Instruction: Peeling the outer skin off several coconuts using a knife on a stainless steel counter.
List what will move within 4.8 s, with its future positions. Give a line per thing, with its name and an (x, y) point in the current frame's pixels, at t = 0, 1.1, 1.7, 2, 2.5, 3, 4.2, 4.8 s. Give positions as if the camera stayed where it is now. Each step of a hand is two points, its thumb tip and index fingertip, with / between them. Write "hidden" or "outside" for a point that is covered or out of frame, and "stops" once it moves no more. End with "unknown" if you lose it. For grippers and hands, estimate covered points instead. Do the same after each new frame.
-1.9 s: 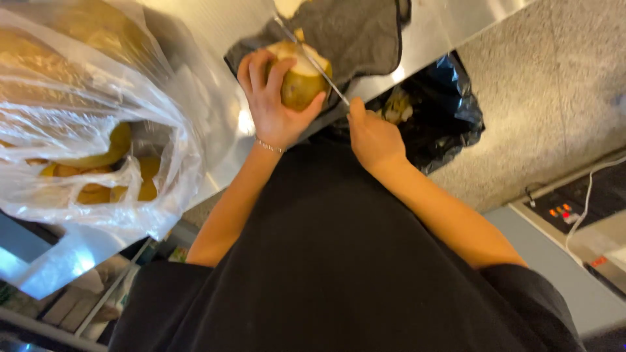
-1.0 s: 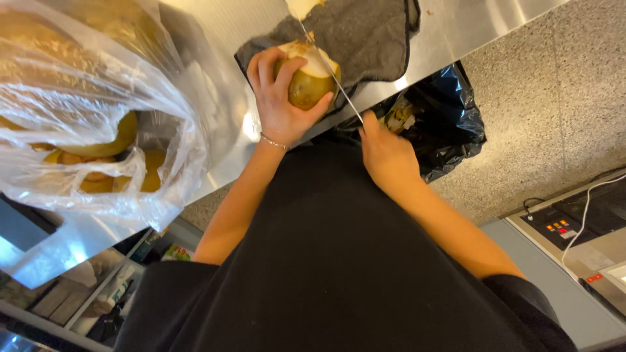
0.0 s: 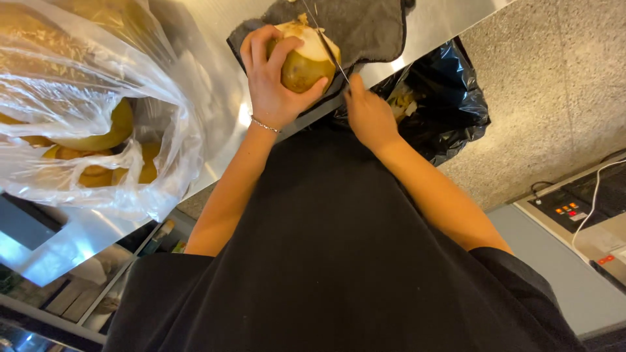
green coconut with trimmed top: (307, 59) (294, 92) (294, 74) (297, 69) (299, 76) (300, 71) (272, 82) (272, 71)
long knife with black handle: (330, 51) (315, 49) (317, 70) (312, 55) (316, 64) (320, 42) (279, 54) (285, 52)
left hand: (322, 81)/(299, 49) (305, 109)/(278, 69) (314, 90)/(297, 69) (315, 83)/(297, 62) (315, 85)/(299, 63) (308, 91)/(292, 65) (297, 102)/(263, 68) (295, 93)/(268, 61)
right hand: (347, 100)/(355, 89) (345, 113)/(351, 99) (342, 123)/(351, 115) (341, 114)/(347, 107) (340, 113)/(345, 100) (338, 96)/(346, 85) (312, 110)/(324, 103) (316, 103)/(324, 97)

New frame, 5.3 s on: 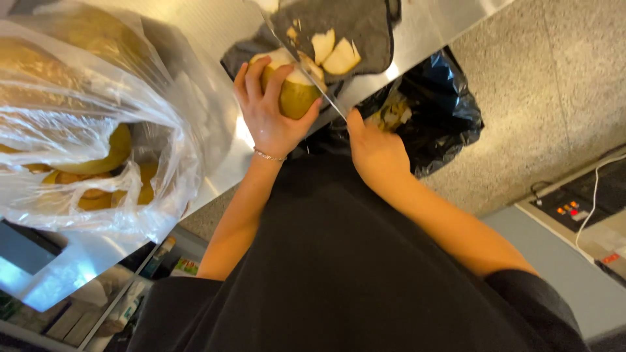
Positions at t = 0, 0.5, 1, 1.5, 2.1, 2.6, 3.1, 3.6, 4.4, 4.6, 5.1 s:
green coconut with trimmed top: (291, 84) (293, 85) (295, 80) (300, 76) (262, 122) (306, 108) (303, 96) (297, 89) (302, 92) (306, 96) (306, 97)
long knife with black handle: (311, 74) (314, 74) (312, 56) (329, 65) (330, 67) (348, 52) (335, 56) (318, 80) (327, 89) stops
left hand: (314, 101)/(289, 70) (316, 101)/(291, 71) (317, 102)/(292, 72) (315, 98)/(288, 66) (274, 162)/(234, 134) (324, 145)/(288, 111) (317, 117)/(281, 80) (316, 107)/(284, 80) stops
right hand: (351, 131)/(353, 122) (346, 127)/(354, 117) (336, 106)/(344, 93) (351, 113)/(359, 99) (341, 118)/(344, 101) (353, 119)/(353, 105) (355, 122)/(358, 107) (348, 132)/(358, 127) (361, 132)/(366, 126) (350, 126)/(358, 119) (356, 127)/(363, 114)

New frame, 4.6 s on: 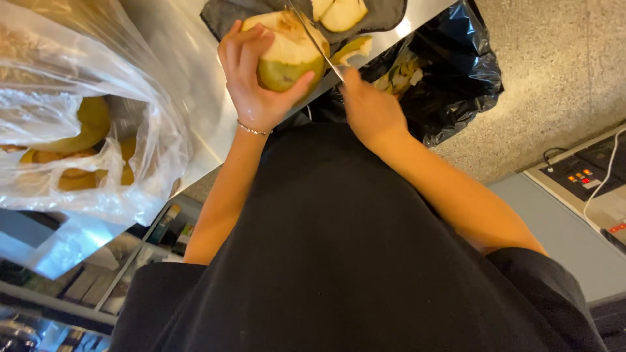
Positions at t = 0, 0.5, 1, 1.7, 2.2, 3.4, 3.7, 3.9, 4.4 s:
green coconut with trimmed top: (288, 53) (287, 54) (288, 54) (229, 76) (237, 55) (241, 45) (242, 38) stops
long knife with black handle: (317, 44) (320, 42) (316, 21) (273, 21) (281, 4) (282, 41) (297, 40) (286, 13) (298, 10)
left hand: (304, 62)/(266, 31) (302, 62)/(263, 30) (302, 62)/(265, 28) (238, 101)/(181, 53) (278, 82)/(241, 41) (279, 64)/(231, 27) (278, 62)/(227, 21) (283, 67)/(230, 22) (270, 73)/(212, 23)
right hand: (343, 89)/(353, 81) (350, 91)/(359, 75) (343, 79)/(354, 62) (293, 85)/(287, 61) (311, 82)/(318, 66) (321, 94)/(326, 77) (325, 95)/(330, 68) (308, 63)/(317, 38) (344, 79)/(354, 63)

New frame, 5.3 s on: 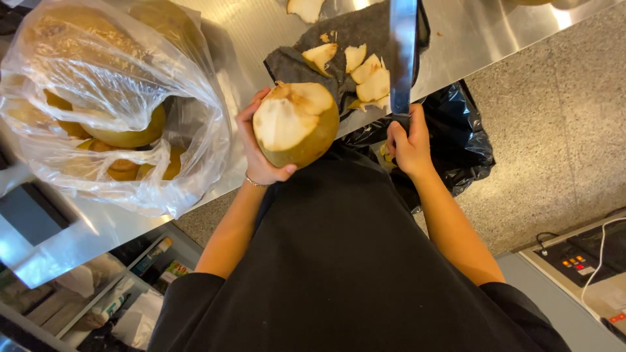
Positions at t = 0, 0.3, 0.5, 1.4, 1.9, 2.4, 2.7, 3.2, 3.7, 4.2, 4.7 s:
green coconut with trimmed top: (295, 124) (304, 111) (302, 91) (288, 73) (289, 71) (296, 76) (295, 74) (299, 74) (279, 111) (277, 126) (285, 112)
long knife with black handle: (402, 59) (380, 64) (328, 68) (302, 60) (296, 54) (308, 64) (310, 55) (325, 73) (336, 54) (315, 82) (317, 80)
left hand: (294, 163)/(257, 103) (315, 147)/(277, 93) (316, 121)/(279, 72) (311, 97)/(291, 70) (310, 93)/(289, 68) (311, 95)/(290, 67) (308, 98)/(289, 69) (310, 101)/(291, 73) (288, 152)/(258, 122) (294, 154)/(246, 111) (303, 137)/(261, 94)
right hand: (393, 123)/(397, 118) (383, 127)/(390, 115) (352, 127)/(359, 116) (328, 120)/(337, 116) (328, 113)/(334, 110) (334, 121)/(339, 115) (329, 108)/(334, 99) (343, 126)/(351, 111) (342, 112)/(346, 108) (328, 126)/(328, 118) (331, 132)/(330, 121)

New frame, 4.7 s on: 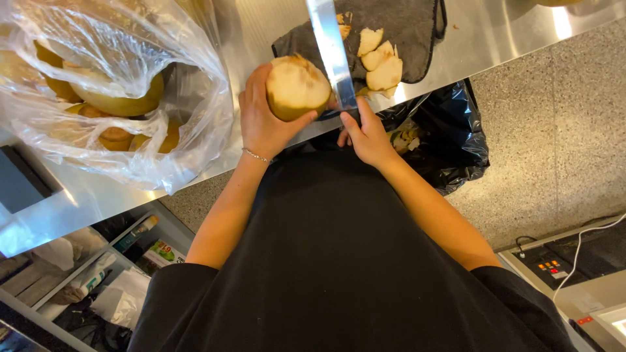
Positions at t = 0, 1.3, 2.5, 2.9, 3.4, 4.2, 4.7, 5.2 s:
green coconut with trimmed top: (297, 88) (313, 86) (509, 5) outside stops
long knife with black handle: (333, 57) (420, 4) stops
bunch of coconut husk slices: (382, 68) (382, 68) (382, 68) (382, 68) (380, 51) hidden hidden hidden
pale coconut husk slice: (370, 40) (370, 40) (370, 40) (370, 40) (370, 40) (346, 11) (394, 55) hidden
green coconut husk strip: (377, 93) (377, 93) (377, 93) (377, 93) (377, 93) (377, 93) (433, 118) hidden
coconut husk wedge: (343, 29) (343, 29) (343, 29) (343, 29) (331, 9) hidden hidden hidden
left hand: (312, 117)/(271, 65) (305, 106)/(279, 62) (454, 60)/outside (423, 11)/outside (335, 19)/outside (352, 23)/outside (390, 59)/(396, 55) outside
right hand: (341, 116)/(341, 104) (355, 93)/(361, 63) (483, 40)/(524, 23) (485, 50)/(507, 42) (378, 59)/(398, 28) (362, 95)/(377, 75) (431, 125)/(437, 121) (405, 99)/(408, 93)

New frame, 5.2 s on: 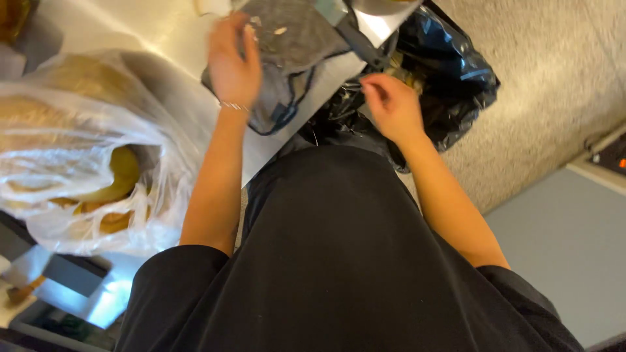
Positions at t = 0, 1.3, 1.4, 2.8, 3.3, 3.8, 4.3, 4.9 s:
long knife with black handle: (335, 12) (335, 12) (335, 12) (335, 12) (335, 12) (335, 12) (335, 12) outside
green coconut with tan cut top: hidden hidden hidden (103, 99) (203, 169) (313, 42) outside (314, 35)
dark gray cloth: (284, 54) (284, 54) (284, 54) (284, 54) (284, 54) (284, 54) (302, 36) (292, 35)
clear plastic bag of coconuts: (93, 156) (93, 156) (93, 156) (147, 144) (137, 158) stops
left hand: (249, 33)/(241, 19) (393, 141)/(389, 120) (349, 150)/(337, 124) (100, 107)/(76, 97) (27, 255)/outside (294, 100)/(266, 77) (322, 97)/(266, 60) (334, 64)/(277, 20)
right hand: (366, 87)/(366, 81) (428, 127)/(438, 124) (398, 128)/(404, 124) (128, 147)/(119, 92) (231, 154)/(200, 146) (350, 27)/(319, 31) outside outside

